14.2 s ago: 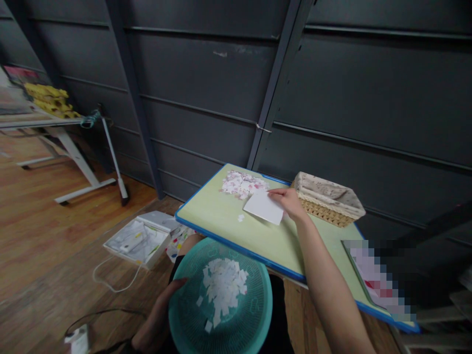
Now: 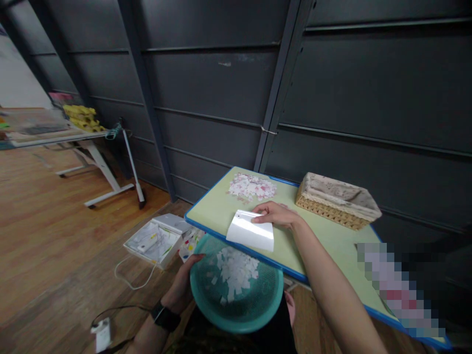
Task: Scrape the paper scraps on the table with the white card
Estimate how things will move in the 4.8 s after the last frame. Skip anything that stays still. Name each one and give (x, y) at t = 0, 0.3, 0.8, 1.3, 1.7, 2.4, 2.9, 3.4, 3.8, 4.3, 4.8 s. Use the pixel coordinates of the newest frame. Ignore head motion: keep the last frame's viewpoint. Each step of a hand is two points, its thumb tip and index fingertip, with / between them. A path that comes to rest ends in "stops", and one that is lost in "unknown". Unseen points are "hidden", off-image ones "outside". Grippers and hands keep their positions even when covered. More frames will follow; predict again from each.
white card: (250, 231) (271, 196) (269, 198) (275, 201) (276, 200) (274, 203) (275, 204) stops
teal plastic basin: (237, 281) (237, 281) (241, 290) stops
left hand: (206, 257)/(209, 257) (207, 257)/(210, 258) (210, 260)/(214, 263) stops
right hand: (254, 222)/(250, 219) (281, 185)/(282, 185) (279, 189)/(278, 187) (285, 191)/(283, 189) (284, 189)/(283, 187) (283, 191)/(281, 191) (283, 191)/(281, 191) (285, 192)/(282, 191) (282, 194)/(279, 193) (287, 192)/(284, 191) (285, 195)/(281, 195)

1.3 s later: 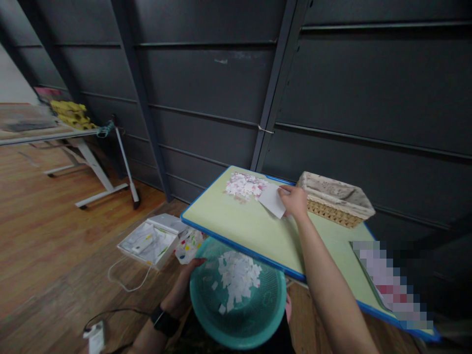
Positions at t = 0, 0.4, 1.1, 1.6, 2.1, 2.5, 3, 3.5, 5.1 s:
right hand: (282, 190)/(280, 188) (281, 188)/(280, 186) (279, 191)/(278, 190) (280, 191)/(278, 190) (281, 191)/(279, 191) (279, 193)/(276, 192) (283, 191)/(280, 191) (282, 194)/(278, 194) (273, 193)/(270, 192)

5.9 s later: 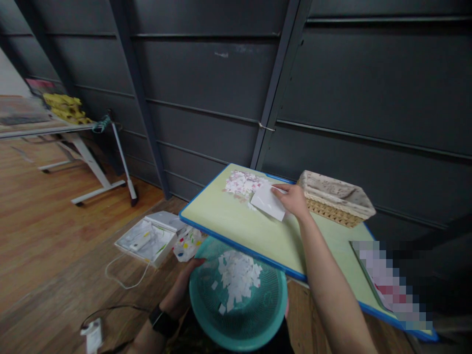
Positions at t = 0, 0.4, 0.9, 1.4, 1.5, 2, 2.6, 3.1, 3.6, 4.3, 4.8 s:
white card: (268, 202) (271, 208) (271, 212) (261, 209) (264, 210) (275, 218) (280, 218) (290, 227) (287, 231) (282, 229) (282, 223)
teal plastic basin: (239, 292) (238, 291) (238, 291) (237, 289) (238, 289) (232, 282) (236, 287) stops
small clump of white paper scraps: (251, 206) (249, 214) (247, 223) (243, 221) stops
left hand: (207, 261)/(208, 266) (207, 261)/(210, 265) (206, 261)/(210, 265) (207, 262)/(210, 264) (207, 261)/(210, 263) (202, 258)/(205, 254) (205, 259)/(207, 258) (206, 260)/(209, 255) (206, 260)/(210, 254) (204, 260)/(208, 254) (202, 259)/(205, 258)
right hand: (274, 190)/(271, 188) (273, 194)/(270, 193) (269, 200)/(267, 200) (264, 197)/(262, 196) (263, 197)/(262, 197) (278, 202)/(275, 202) (287, 204)/(284, 204) (301, 215)/(300, 212) (296, 218)/(295, 215) (292, 217)/(291, 213) (289, 211)/(287, 206)

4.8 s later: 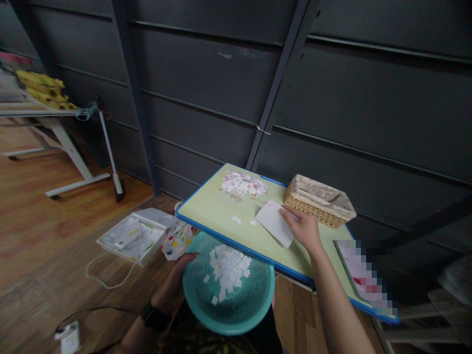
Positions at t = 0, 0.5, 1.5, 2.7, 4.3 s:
white card: (275, 222) (275, 225) (268, 232) (242, 247) (257, 191)
small clump of white paper scraps: (236, 219) (236, 219) (236, 219) (229, 235) hidden
right hand: (283, 211)/(280, 207) (283, 216)/(280, 210) (278, 227)/(273, 220) (251, 255)/(239, 240) (263, 189)/(260, 184)

